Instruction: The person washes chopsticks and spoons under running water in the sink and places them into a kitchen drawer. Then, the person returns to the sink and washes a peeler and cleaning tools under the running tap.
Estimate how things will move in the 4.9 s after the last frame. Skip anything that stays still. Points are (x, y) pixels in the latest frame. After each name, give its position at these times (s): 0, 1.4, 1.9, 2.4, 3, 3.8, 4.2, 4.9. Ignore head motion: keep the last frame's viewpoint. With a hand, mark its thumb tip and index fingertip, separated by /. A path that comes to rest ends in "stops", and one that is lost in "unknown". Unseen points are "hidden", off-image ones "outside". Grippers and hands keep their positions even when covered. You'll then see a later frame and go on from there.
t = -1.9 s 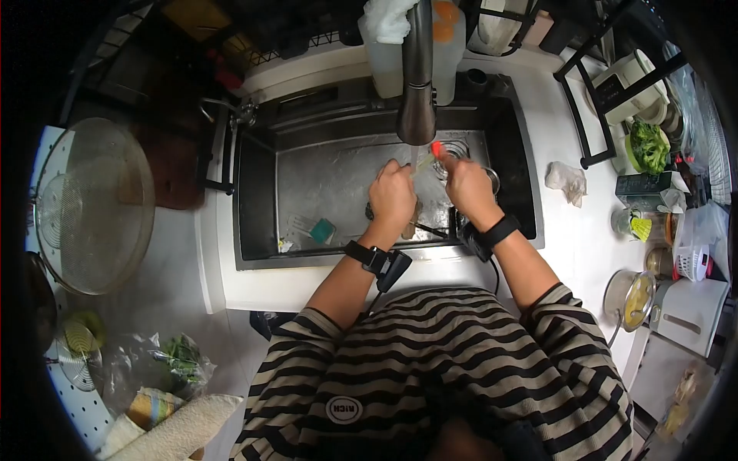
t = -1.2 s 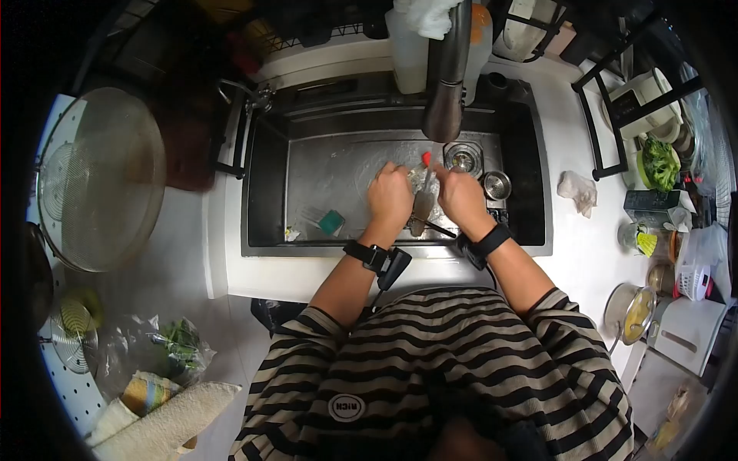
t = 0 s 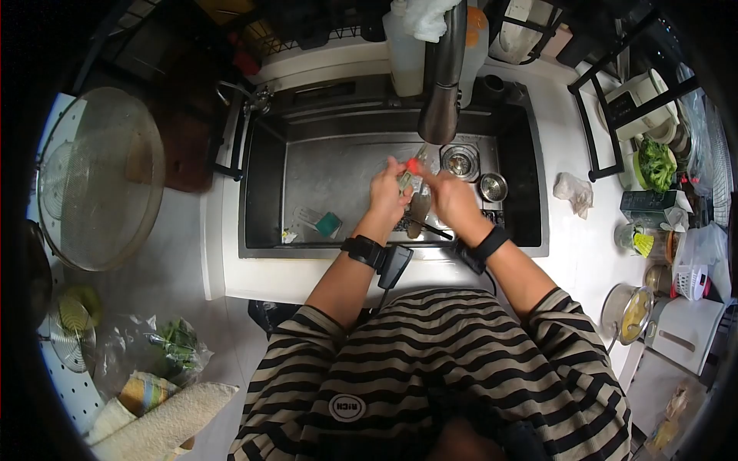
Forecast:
red cleaning brush: (414, 168) (417, 180) (416, 185) (440, 164) (408, 188) (445, 162) (443, 168) (423, 194)
pale green peeler: (411, 171) (412, 174) (414, 176) (425, 181) (417, 172) (428, 181) (427, 188) (413, 171)
left hand: (388, 156)/(408, 165) (395, 154)/(418, 167) (391, 151)/(422, 167) (424, 173)/(427, 178) (387, 171)/(412, 175) (425, 186)/(424, 176) (425, 180)/(428, 173) (409, 166)/(422, 166)
right hand: (434, 188)/(424, 175) (432, 200)/(423, 187) (439, 204)/(427, 187) (453, 185)/(443, 168) (420, 204)/(413, 195) (451, 175)/(447, 162) (451, 184)/(446, 169) (437, 213)/(429, 202)

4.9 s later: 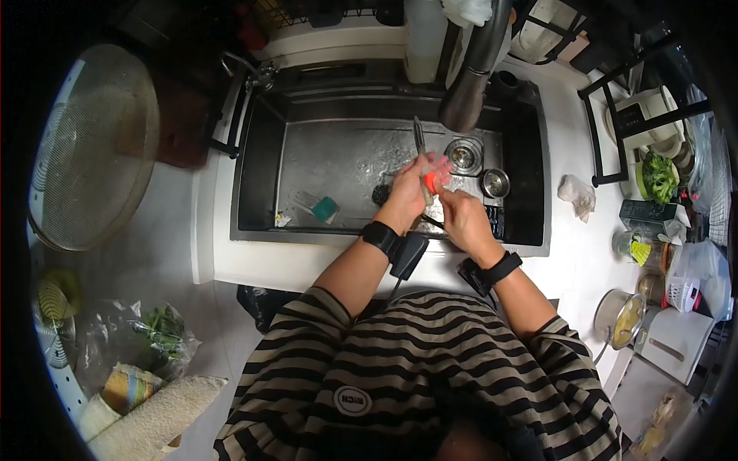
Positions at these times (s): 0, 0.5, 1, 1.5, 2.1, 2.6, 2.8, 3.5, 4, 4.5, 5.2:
red cleaning brush: (432, 183) (440, 164) (450, 154) (458, 148) (461, 188) (494, 188) (493, 191) (480, 190) (444, 156) (480, 165) (494, 197)
pale green peeler: (422, 159) (428, 176) (428, 168) (434, 168) (429, 179) (426, 169) (422, 164) (418, 169) (413, 164) hidden hidden
left hand: (419, 153)/(432, 154) (422, 161)/(436, 174) (424, 164)/(428, 188) (432, 174)/(426, 184) (426, 167)/(436, 168) (417, 174)/(428, 172) (416, 174)/(426, 172) (411, 178)/(417, 177) (407, 175)/(408, 170) (387, 195)/(388, 190) outside
right hand: (445, 204)/(438, 192) (454, 183)/(446, 168) (465, 177)/(453, 157) (469, 164)/(460, 152) (455, 170)/(443, 157) (474, 169)/(459, 151) (478, 172)/(462, 150) (462, 169)/(450, 158) (460, 171)/(449, 155) (487, 174)/(482, 163) (496, 209)/(494, 190)

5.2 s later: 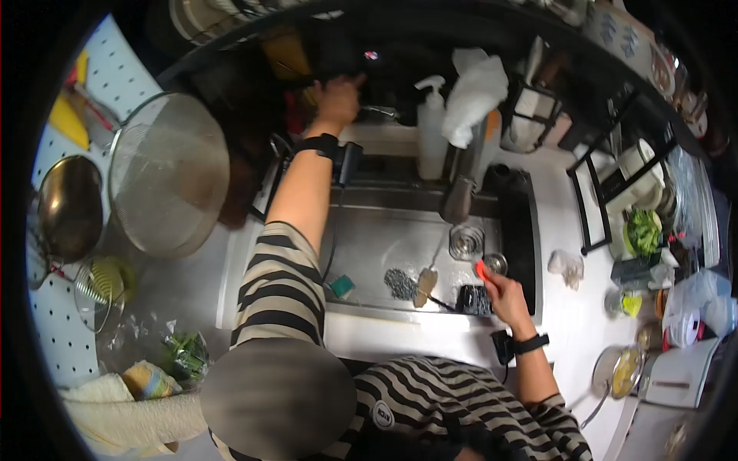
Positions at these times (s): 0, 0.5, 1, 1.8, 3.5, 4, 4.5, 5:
red cleaning brush: (484, 273) (462, 269) (503, 271) (475, 256) stops
steel wool scrubber with wooden handle: (409, 285) (409, 285) (409, 285) (402, 275) (424, 237) (450, 257) (464, 257) (396, 266)
left hand: (353, 92)/(360, 76) (435, 222)/(439, 220) (417, 225)/(413, 220) (386, 253)/(382, 252) (390, 251)/(388, 251) (384, 255)/(386, 256) (403, 257)/(403, 258) (419, 267)/(413, 246)
right hand: (488, 284)/(486, 269) (456, 247)/(444, 244) (457, 270)/(459, 268) (416, 283)/(414, 278) (436, 238)/(436, 222) (470, 248)/(472, 241) (497, 263)/(496, 258) (429, 267)/(430, 249)

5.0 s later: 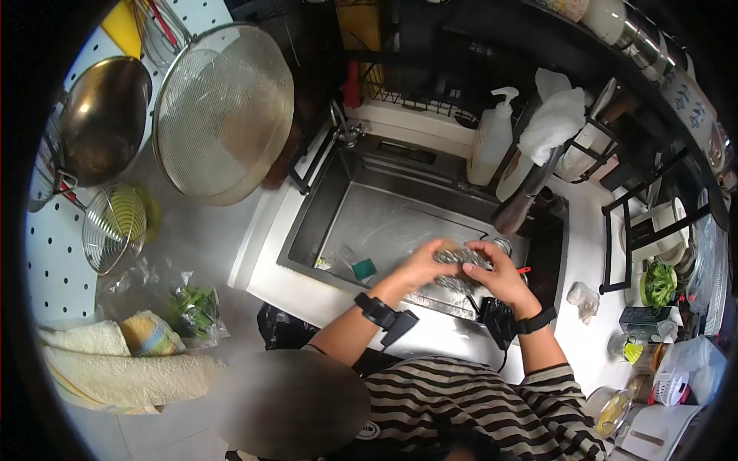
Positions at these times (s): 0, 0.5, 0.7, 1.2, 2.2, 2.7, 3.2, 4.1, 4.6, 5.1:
steel wool scrubber with wooden handle: (458, 265) (395, 267) (408, 262) (463, 82) hidden hidden hidden (459, 90) stops
green and yellow sponge: (364, 270) (364, 270) (364, 270) (364, 270) (364, 270) (364, 270) (369, 270) (484, 262) (530, 236) (542, 207)
slotted metal plate: (348, 257) (348, 257) (348, 257) (348, 257) (348, 257) hidden hidden (361, 270) (403, 238) (475, 266)
left hand: (459, 269)/(456, 247) (394, 244)/(401, 236) (406, 255)/(412, 245) (455, 73)/(428, 54) (415, 255)/(412, 254) (365, 256)/(368, 247) (383, 272)/(387, 263) (352, 269)/(371, 260) (400, 246)/(407, 236) (474, 235)/(486, 242)
right hand: (470, 272)/(473, 253) (529, 303)/(528, 294) (546, 301)/(544, 294) (550, 316)/(548, 309) (477, 302)/(474, 296) (463, 277)/(463, 272) (490, 288)/(491, 283) (493, 257)/(490, 259) (525, 244)/(531, 231) (550, 169)/(555, 150)

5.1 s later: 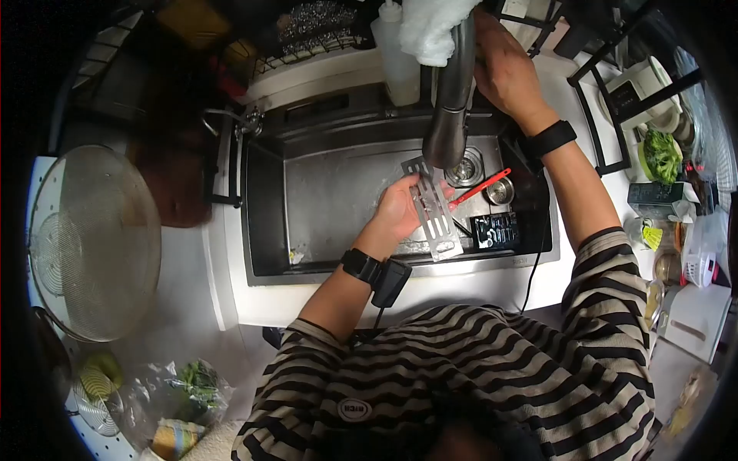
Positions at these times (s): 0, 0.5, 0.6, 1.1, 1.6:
green and yellow sponge: (488, 111) (485, 63) (508, 86) (560, 200) (562, 215)
slotted metal plate: (432, 210) (417, 208) (407, 195) hidden hidden
left hand: (417, 173)/(436, 174) (400, 177)/(417, 180) (395, 181)/(407, 184) (472, 238)/(467, 216) (484, 235)/(479, 212)
right hand: (477, 58)/(473, 31) (485, 70)/(486, 38) (497, 91)/(508, 73) (567, 189)/(551, 185) (570, 209)/(559, 203)

